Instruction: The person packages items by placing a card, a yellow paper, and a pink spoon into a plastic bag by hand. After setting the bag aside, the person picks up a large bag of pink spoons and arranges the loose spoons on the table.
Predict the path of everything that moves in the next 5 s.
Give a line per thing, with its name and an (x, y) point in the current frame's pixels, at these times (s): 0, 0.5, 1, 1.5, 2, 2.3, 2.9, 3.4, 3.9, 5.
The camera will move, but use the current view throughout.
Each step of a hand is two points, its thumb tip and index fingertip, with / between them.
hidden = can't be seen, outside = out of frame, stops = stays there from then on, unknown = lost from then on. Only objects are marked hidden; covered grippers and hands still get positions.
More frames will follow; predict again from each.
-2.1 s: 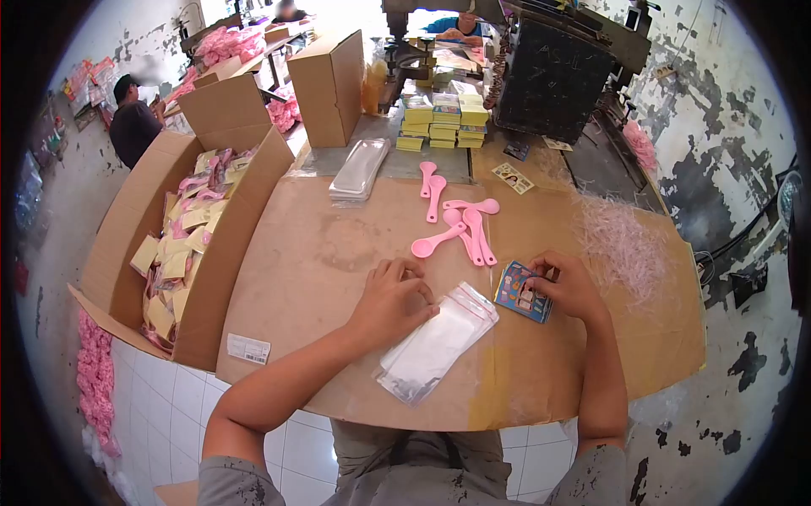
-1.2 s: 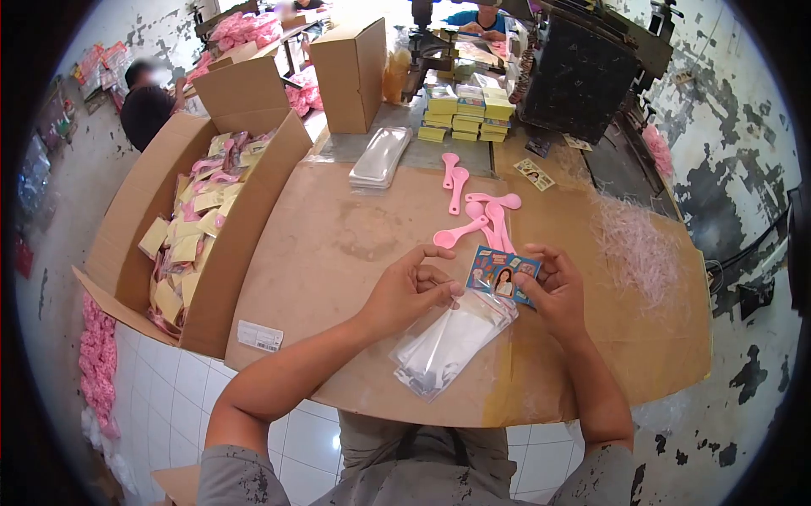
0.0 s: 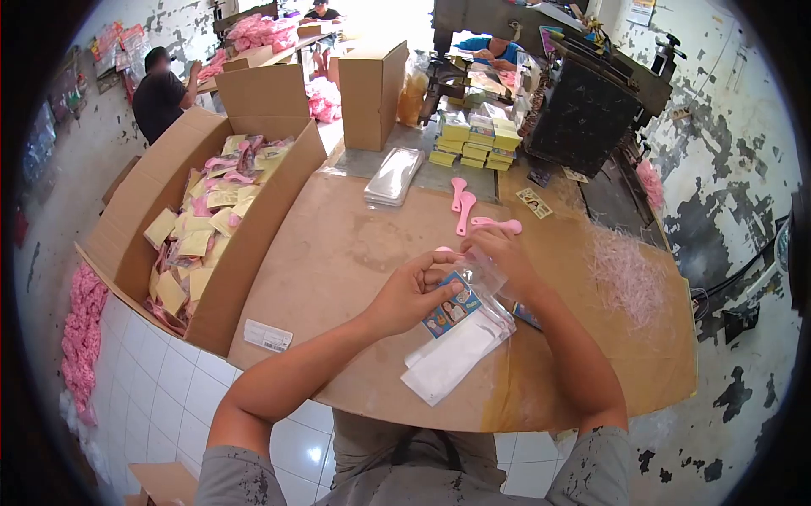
blue picture card with yellow back: (450, 305) (450, 307) (451, 331) (444, 339) (469, 329) (468, 321) (449, 330) (451, 335) (439, 313) (463, 308)
clear plastic bag: (452, 300) (446, 314) (446, 334) (452, 333) (464, 332) (463, 325) (449, 330) (448, 335) (439, 313) (463, 309)
pink plastic spoon: (461, 248) (507, 279) (500, 292) (463, 318) (469, 326) (461, 323) (442, 343) (445, 343) (443, 303) (466, 301)
left hand: (458, 286)/(464, 262) (462, 294)/(468, 271) (467, 308)/(477, 294) (467, 306)/(482, 296) (462, 302)/(479, 270) (467, 306)/(479, 282) (457, 292)/(467, 264) (461, 307)/(466, 264) (447, 275)/(449, 243) (454, 284)/(462, 269)
right hand: (472, 255)/(466, 243) (520, 282)/(513, 276) (500, 268)/(491, 260) (510, 297)/(487, 271) (502, 294)/(502, 281) (493, 276)/(496, 267) (482, 270)/(485, 260) (477, 273)/(478, 263) (642, 261)/(638, 260) (483, 291)/(477, 278)

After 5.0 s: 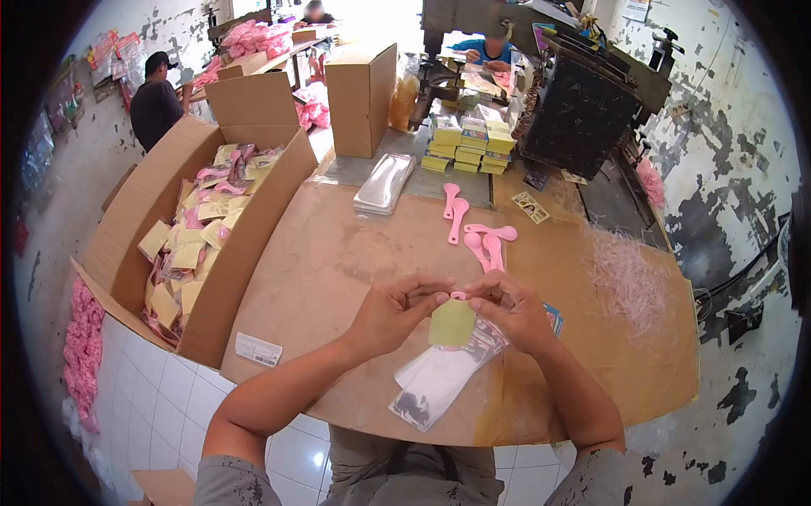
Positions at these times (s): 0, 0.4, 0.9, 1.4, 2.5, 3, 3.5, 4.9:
blue picture card with yellow back: (550, 318) (550, 318) (550, 318) (550, 318) (535, 322) (507, 332) (484, 340) (482, 333)
left hand: (442, 299)/(450, 282) (438, 299)/(451, 289) (438, 298)/(454, 292) (441, 298)/(451, 288) (450, 349)/(443, 327) (449, 336)/(450, 320) (442, 312)/(447, 306) (451, 330)/(457, 315)
right hand: (473, 305)/(467, 292) (476, 300)/(468, 292) (478, 305)/(469, 297) (480, 298)/(474, 277) (538, 322)/(540, 303) (515, 325)/(512, 318) (494, 347)/(488, 335) (500, 343)/(494, 329)

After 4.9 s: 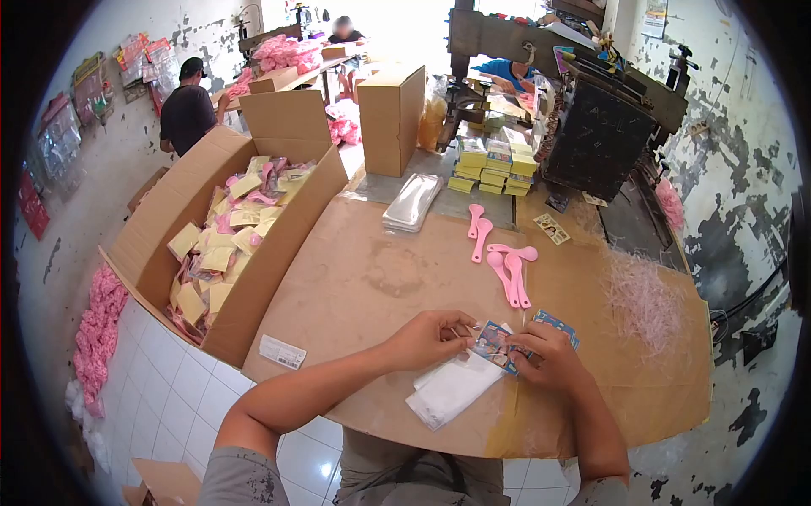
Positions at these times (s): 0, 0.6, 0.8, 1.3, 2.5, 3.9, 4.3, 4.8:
blue picture card with yellow back: (499, 347) (517, 328) (511, 339) (520, 333) (496, 356) (457, 349) stops
clear plastic bag: (454, 378) (462, 373) (460, 376) (461, 375) (463, 370) (455, 352) stops
pink plastic spoon: (516, 278) (516, 278) (516, 278) (516, 278) (516, 278) (514, 278) (514, 278) (535, 282)
left hand: (470, 342)/(476, 329) (472, 342)/(478, 324) (472, 346)/(480, 327) (473, 349)/(481, 332) (480, 360)/(493, 327) (472, 334)/(480, 309) stops
right hand: (516, 357)/(511, 344) (529, 334)/(530, 315) (523, 343)/(519, 326) (530, 335)/(530, 317) (510, 348)/(515, 323) (515, 300)/(517, 272) (515, 291)/(517, 273) (536, 284)/(535, 262)

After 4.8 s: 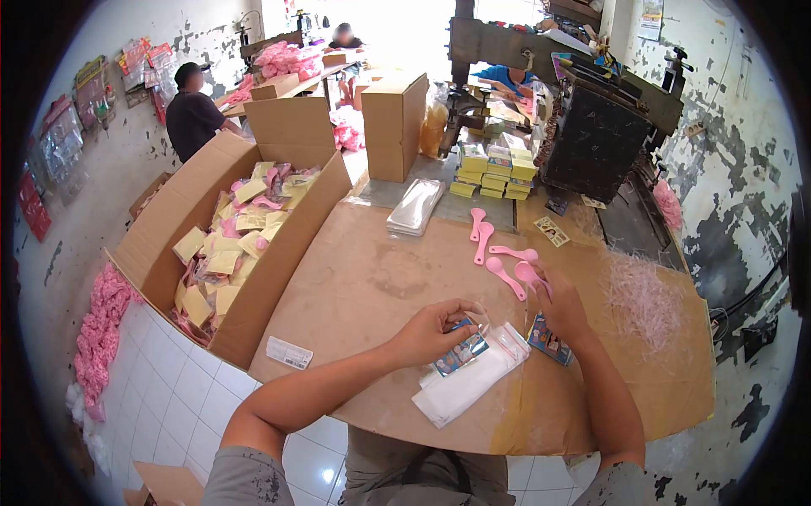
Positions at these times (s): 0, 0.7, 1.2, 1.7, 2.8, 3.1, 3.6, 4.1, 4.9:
blue picture card with yellow back: (460, 347) (456, 349) (456, 344) (456, 349) (460, 360) (460, 363) (471, 372) (475, 359) (468, 369)
clear plastic bag: (459, 348) (457, 350) (456, 346) (456, 349) (459, 362) (459, 365) (464, 370) (471, 361) (467, 369)
pink plastic spoon: (536, 281) (515, 320) (525, 317) (529, 315) (520, 328) (519, 328) (469, 361) (474, 359) (458, 382)
left hand: (475, 331)/(483, 315) (474, 330)/(481, 316) (472, 325)/(478, 306) (476, 332)/(482, 310) (480, 340)/(488, 328) (482, 342)/(491, 330) (487, 344)/(500, 331) (484, 338)/(494, 300) (475, 338)/(485, 304)
right hand: (537, 284)/(536, 263) (520, 329)/(514, 315) (530, 325)/(531, 313) (544, 315)/(537, 309) (534, 319)/(527, 311) (535, 316)/(526, 306) (514, 331)/(488, 311) (509, 325)/(509, 316) (488, 313)/(490, 302)

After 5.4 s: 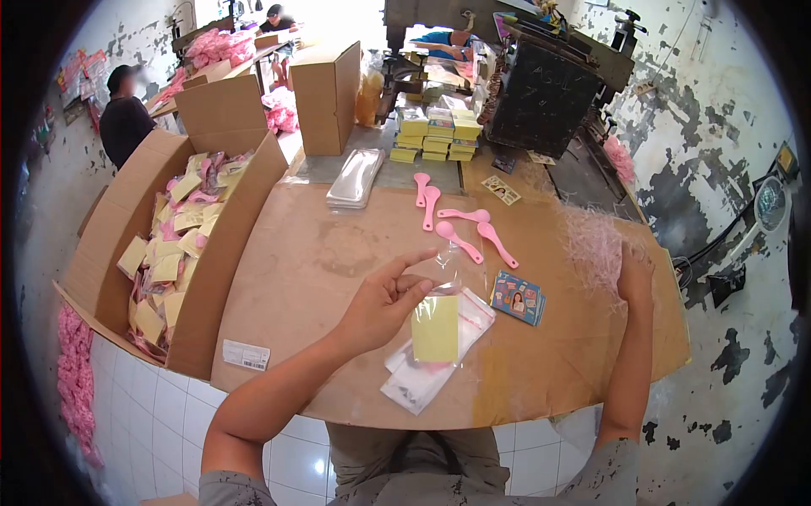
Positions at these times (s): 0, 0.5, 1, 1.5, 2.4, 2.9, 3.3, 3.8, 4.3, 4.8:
blue picture card with yellow back: (435, 329) (443, 320) (447, 314) (448, 318) (448, 308) (347, 194) hidden hidden hidden hidden
blue picture card with yellow back: (517, 297) (517, 297) (517, 297) (517, 297) (517, 297) (517, 297) (519, 296) (507, 288) (482, 323) (492, 290)
clear plastic bag: (436, 319) (443, 312) (447, 316) (448, 319) (448, 312) (354, 197) hidden hidden hidden hidden
clear plastic bag: (435, 361) (435, 361) (435, 361) (435, 361) (435, 361) (435, 361) (435, 361) (438, 343) (436, 345) (443, 342)
pink plastic spoon: (435, 350) (443, 340) (448, 332) (449, 337) (448, 331) (377, 209) hidden hidden hidden hidden
left hand: (428, 286)/(435, 252) (434, 286)/(436, 258) (429, 291)/(436, 277) (430, 291)/(437, 281) (427, 290)/(436, 276) (335, 215)/(345, 201) (442, 323)/(429, 303) (436, 315)/(429, 305) (434, 315)/(431, 309) (435, 303)/(434, 286)
right hand: (617, 259)/(620, 236) (459, 308)/(452, 285) (469, 292)/(464, 282) (469, 294)/(466, 288) (468, 297)/(462, 273) (503, 280)/(498, 261) (527, 294)/(527, 281) (523, 284)/(521, 276) (487, 326)/(478, 318) (494, 290)/(491, 281)

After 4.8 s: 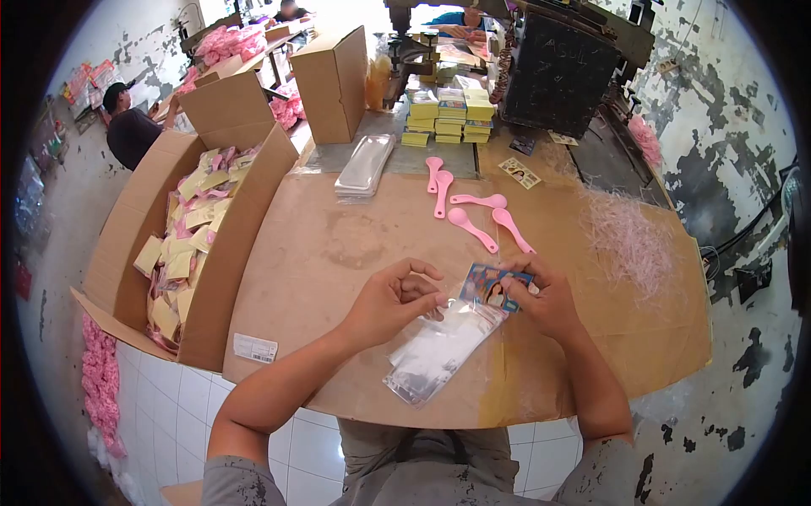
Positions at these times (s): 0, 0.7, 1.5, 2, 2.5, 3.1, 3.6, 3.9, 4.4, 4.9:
blue picture card with yellow back: (495, 288) (492, 292) (453, 294) (409, 318) (408, 318) (391, 344) (412, 329) (385, 336) (384, 351) (394, 327)
clear plastic bag: (441, 344) (438, 341) (427, 330) (412, 321) (410, 320) (407, 334) (420, 331) (400, 334) (395, 344) (404, 320)
pink plastic spoon: (512, 229) (512, 229) (512, 229) (507, 225) (476, 286) (412, 337) (438, 320) (426, 338) (414, 352) (425, 329)
left hand: (440, 298)/(439, 280) (443, 306)/(445, 274) (444, 303)/(444, 265) (432, 285)/(435, 264) (433, 286)/(441, 274) (429, 302)/(447, 289) (437, 315)/(448, 269) (428, 290)/(438, 254) (427, 295)/(430, 260) (419, 277)/(425, 243)
right hand: (505, 285)/(502, 274) (503, 286)/(500, 271) (479, 293)/(479, 270) (515, 233)/(514, 226) (483, 288)/(474, 282) (486, 284)/(432, 273) (452, 269)/(453, 256) (442, 266)/(442, 249) (433, 275)/(429, 261) (644, 240)/(642, 220)

